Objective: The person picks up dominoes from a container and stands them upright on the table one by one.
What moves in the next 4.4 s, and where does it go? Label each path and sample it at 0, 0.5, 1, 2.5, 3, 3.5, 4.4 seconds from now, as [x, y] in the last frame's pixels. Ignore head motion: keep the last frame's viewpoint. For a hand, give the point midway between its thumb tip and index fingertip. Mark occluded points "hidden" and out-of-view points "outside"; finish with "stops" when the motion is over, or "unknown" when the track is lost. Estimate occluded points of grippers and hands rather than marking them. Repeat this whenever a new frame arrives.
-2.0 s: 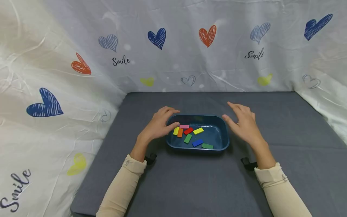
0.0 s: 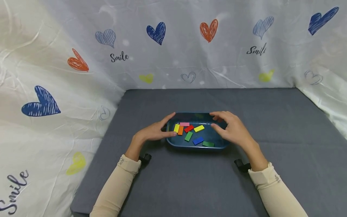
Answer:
right hand: [210, 121] [206, 124] [205, 125] [199, 125] [197, 129] [194, 131] [194, 132]

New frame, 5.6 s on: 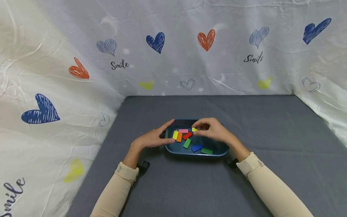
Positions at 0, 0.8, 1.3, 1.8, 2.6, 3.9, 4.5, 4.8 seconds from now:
yellow domino: [195, 130] [211, 123] [228, 123] [237, 129] [237, 135] stops
right hand: [193, 132] [210, 121] [229, 122] [238, 128] [236, 135] stops

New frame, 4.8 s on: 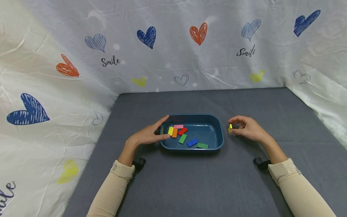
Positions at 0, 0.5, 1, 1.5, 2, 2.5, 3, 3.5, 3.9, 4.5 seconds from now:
yellow domino: [230, 128] [230, 123] stops
right hand: [229, 128] [228, 122] [228, 120] [227, 119] [228, 119] [228, 118] [225, 110] [215, 110] [202, 114] [189, 123]

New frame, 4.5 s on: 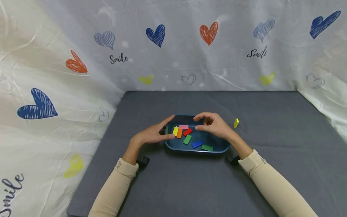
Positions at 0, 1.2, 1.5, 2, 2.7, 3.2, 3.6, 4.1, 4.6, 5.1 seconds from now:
blue domino: [197, 144] [197, 144] [197, 144] [196, 145] [193, 136] [197, 127] [210, 117] [234, 114] [246, 118] [243, 122]
right hand: [195, 124] [190, 139] [192, 143] [191, 147] [190, 138] [196, 128] [209, 119] [234, 113] [247, 117] [243, 120]

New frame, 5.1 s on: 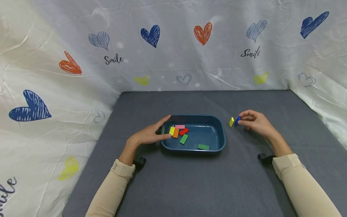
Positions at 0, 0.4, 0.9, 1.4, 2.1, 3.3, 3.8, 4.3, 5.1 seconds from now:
green domino: [203, 147] [203, 147] [203, 147] [203, 147] [203, 147] [203, 147] [202, 146] [200, 143] [205, 128]
right hand: [238, 119] [236, 121] [236, 121] [236, 119] [220, 114] [196, 146] [199, 148] [197, 145] [203, 131]

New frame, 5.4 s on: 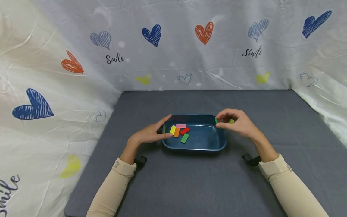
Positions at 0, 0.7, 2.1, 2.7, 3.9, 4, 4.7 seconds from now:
green domino: [217, 121] [247, 117] [243, 122] stops
right hand: [217, 123] [247, 116] [244, 120] [242, 115] [190, 131] [188, 132] [182, 141]

